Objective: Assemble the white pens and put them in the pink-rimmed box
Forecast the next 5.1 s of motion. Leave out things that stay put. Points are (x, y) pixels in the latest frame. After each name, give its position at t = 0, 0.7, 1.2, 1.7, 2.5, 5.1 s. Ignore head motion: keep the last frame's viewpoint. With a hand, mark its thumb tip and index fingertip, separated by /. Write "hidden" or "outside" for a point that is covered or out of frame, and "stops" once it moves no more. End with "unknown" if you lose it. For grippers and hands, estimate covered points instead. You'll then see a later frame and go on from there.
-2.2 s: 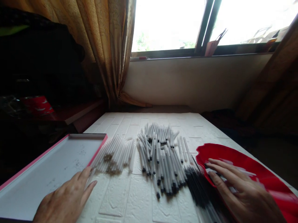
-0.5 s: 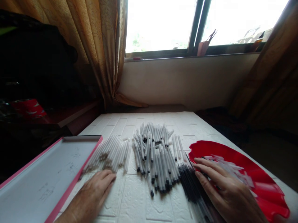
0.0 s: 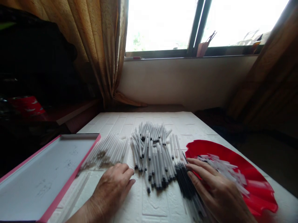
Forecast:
translucent white pen barrel: hidden hidden hidden (152, 178) (152, 179) (143, 191)
left hand: (128, 179)/(131, 178) (132, 173)/(130, 181) unknown
right hand: (191, 171)/(184, 165) (188, 175)/(180, 171) (170, 196)/(159, 178) (163, 202)/(153, 202) (238, 160)/(229, 159) (223, 170)/(219, 173)

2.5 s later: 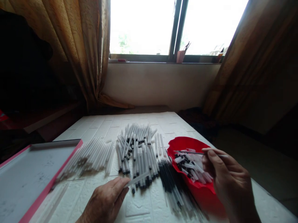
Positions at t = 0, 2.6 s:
translucent white pen barrel: (136, 180) (126, 193)
left hand: (127, 188)/(132, 183) (134, 191)/(132, 204)
right hand: (204, 151)/(200, 152) (197, 162)/(195, 165)

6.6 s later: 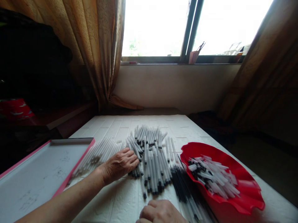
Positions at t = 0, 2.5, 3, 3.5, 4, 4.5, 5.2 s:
translucent white pen: hidden (134, 201) (134, 199) (133, 195) (133, 194) (134, 191) (134, 186)
small black pen end cap: hidden (147, 200) (149, 197) (148, 194) (148, 192) (151, 188) (157, 178)
right hand: outside (148, 200)/(146, 205) (150, 195)/(148, 200) (151, 194)/(148, 198) (152, 189)/(149, 196) (155, 189)/(151, 192) (161, 177)/(158, 180)

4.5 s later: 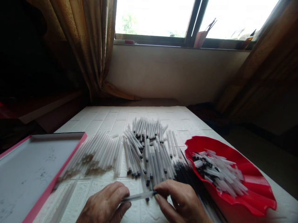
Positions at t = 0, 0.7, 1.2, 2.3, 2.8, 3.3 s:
translucent white pen: (136, 197) (135, 192) (138, 196) (133, 190) stops
small black pen end cap: (155, 193) (163, 181) hidden hidden hidden hidden
right hand: (160, 194)/(155, 198) (167, 180)/(163, 183) (204, 159)/(201, 156) (207, 174)/(204, 169) unknown

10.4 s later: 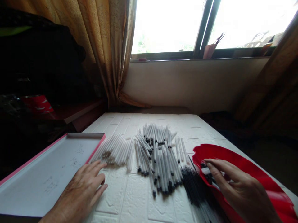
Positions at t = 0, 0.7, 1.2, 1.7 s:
white pen with black end: hidden hidden (138, 168) (142, 172)
left hand: (105, 182)/(105, 184) (143, 165)/(145, 160) (137, 173)/(137, 167) (146, 177)/(145, 169)
right hand: (210, 167)/(206, 162) (205, 168)/(198, 164) (202, 170)/(195, 166) (219, 166)/(213, 160)

